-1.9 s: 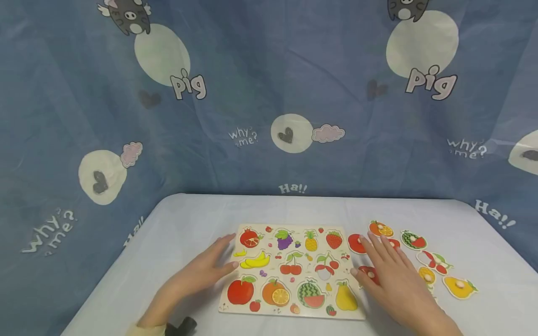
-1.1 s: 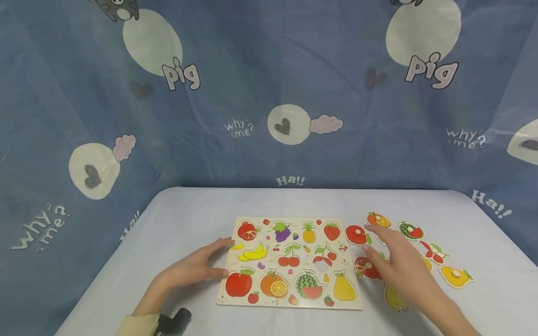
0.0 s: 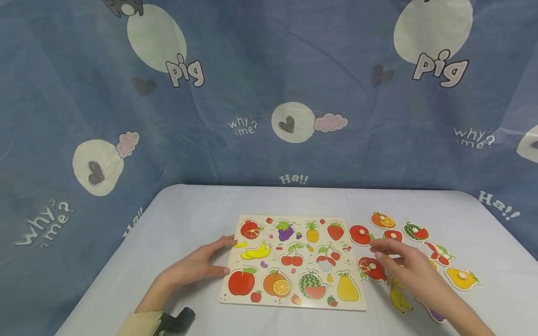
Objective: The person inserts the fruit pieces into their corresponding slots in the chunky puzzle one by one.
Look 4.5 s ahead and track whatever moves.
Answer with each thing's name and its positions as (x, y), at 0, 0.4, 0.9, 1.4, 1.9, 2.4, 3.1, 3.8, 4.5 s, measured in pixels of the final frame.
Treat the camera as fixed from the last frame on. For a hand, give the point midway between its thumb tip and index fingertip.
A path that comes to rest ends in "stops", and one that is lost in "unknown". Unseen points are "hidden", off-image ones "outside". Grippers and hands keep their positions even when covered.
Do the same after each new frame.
red pomegranate puzzle piece: (372, 269) (372, 269) (372, 269) (372, 269) (371, 268) (372, 269) (375, 263) (365, 260) (352, 259)
right hand: (361, 249) (362, 259) (360, 266) (359, 266) (360, 269) (362, 268) (367, 263) (359, 259) (346, 258)

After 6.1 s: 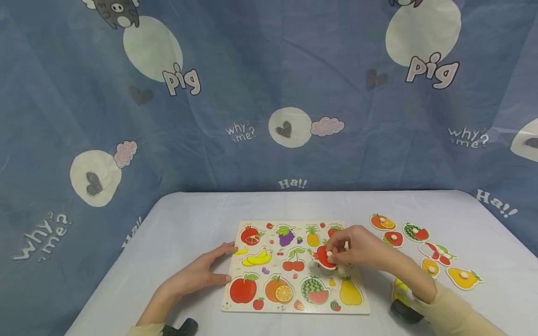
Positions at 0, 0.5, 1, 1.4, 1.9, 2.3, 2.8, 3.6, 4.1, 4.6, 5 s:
red pomegranate puzzle piece: (326, 257) (315, 250) (303, 242) (293, 235) (284, 233) (277, 229) (270, 223) (261, 223) (258, 223) (255, 223) (254, 228)
right hand: (321, 256) (310, 251) (297, 243) (288, 237) (278, 235) (270, 230) (262, 223) (254, 224) (252, 222) (248, 223) (246, 227)

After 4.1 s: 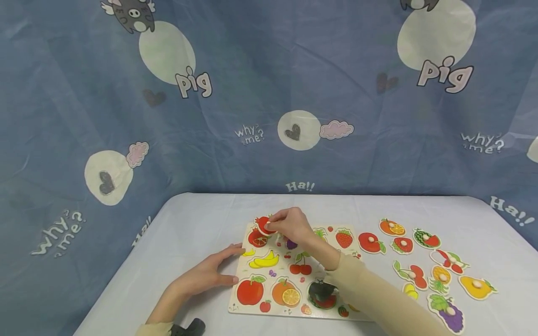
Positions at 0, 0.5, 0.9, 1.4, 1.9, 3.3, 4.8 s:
red pomegranate puzzle piece: (266, 225) (263, 225) (261, 229) (259, 233) (258, 235) stops
right hand: (259, 224) (255, 225) (254, 229) (251, 233) (251, 236) stops

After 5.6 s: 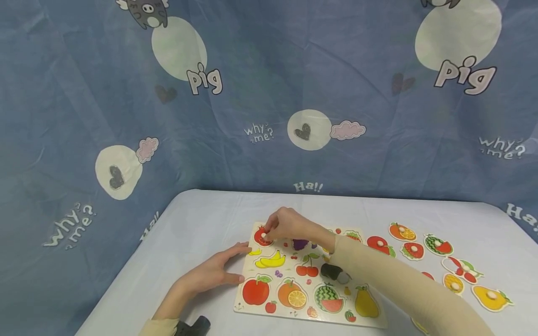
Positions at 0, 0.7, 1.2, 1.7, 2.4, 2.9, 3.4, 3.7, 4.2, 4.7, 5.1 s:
right hand: (258, 236) (269, 227) (285, 225) (308, 225) (335, 235) (354, 244) (374, 258) (387, 268) (407, 285) (423, 300) (439, 311)

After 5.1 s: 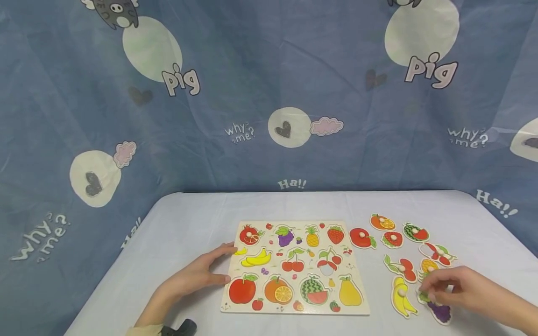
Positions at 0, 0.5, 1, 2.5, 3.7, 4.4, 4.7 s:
purple grapes puzzle piece: (437, 307) (437, 307) (436, 306) (422, 285) (382, 263) (360, 251) (354, 244)
right hand: (417, 294) (427, 300) (429, 304) (415, 285) (376, 265) (354, 252) (348, 245)

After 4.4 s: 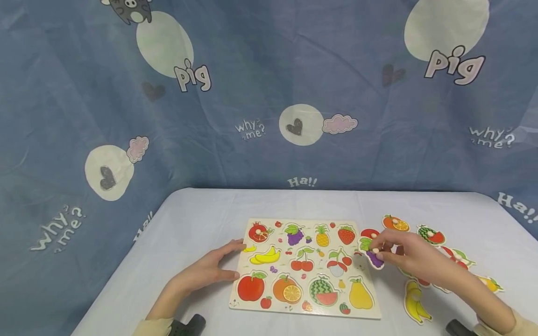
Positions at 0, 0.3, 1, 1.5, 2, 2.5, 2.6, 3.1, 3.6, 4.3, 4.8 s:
purple grapes puzzle piece: (372, 254) (366, 247) (355, 240) (344, 235) (330, 232) (322, 232) (319, 232) (311, 233) (305, 232) (297, 231) (292, 233)
right hand: (366, 254) (360, 247) (348, 239) (337, 235) (324, 232) (314, 231) (312, 231) (303, 230) (297, 228) (290, 229) (285, 231)

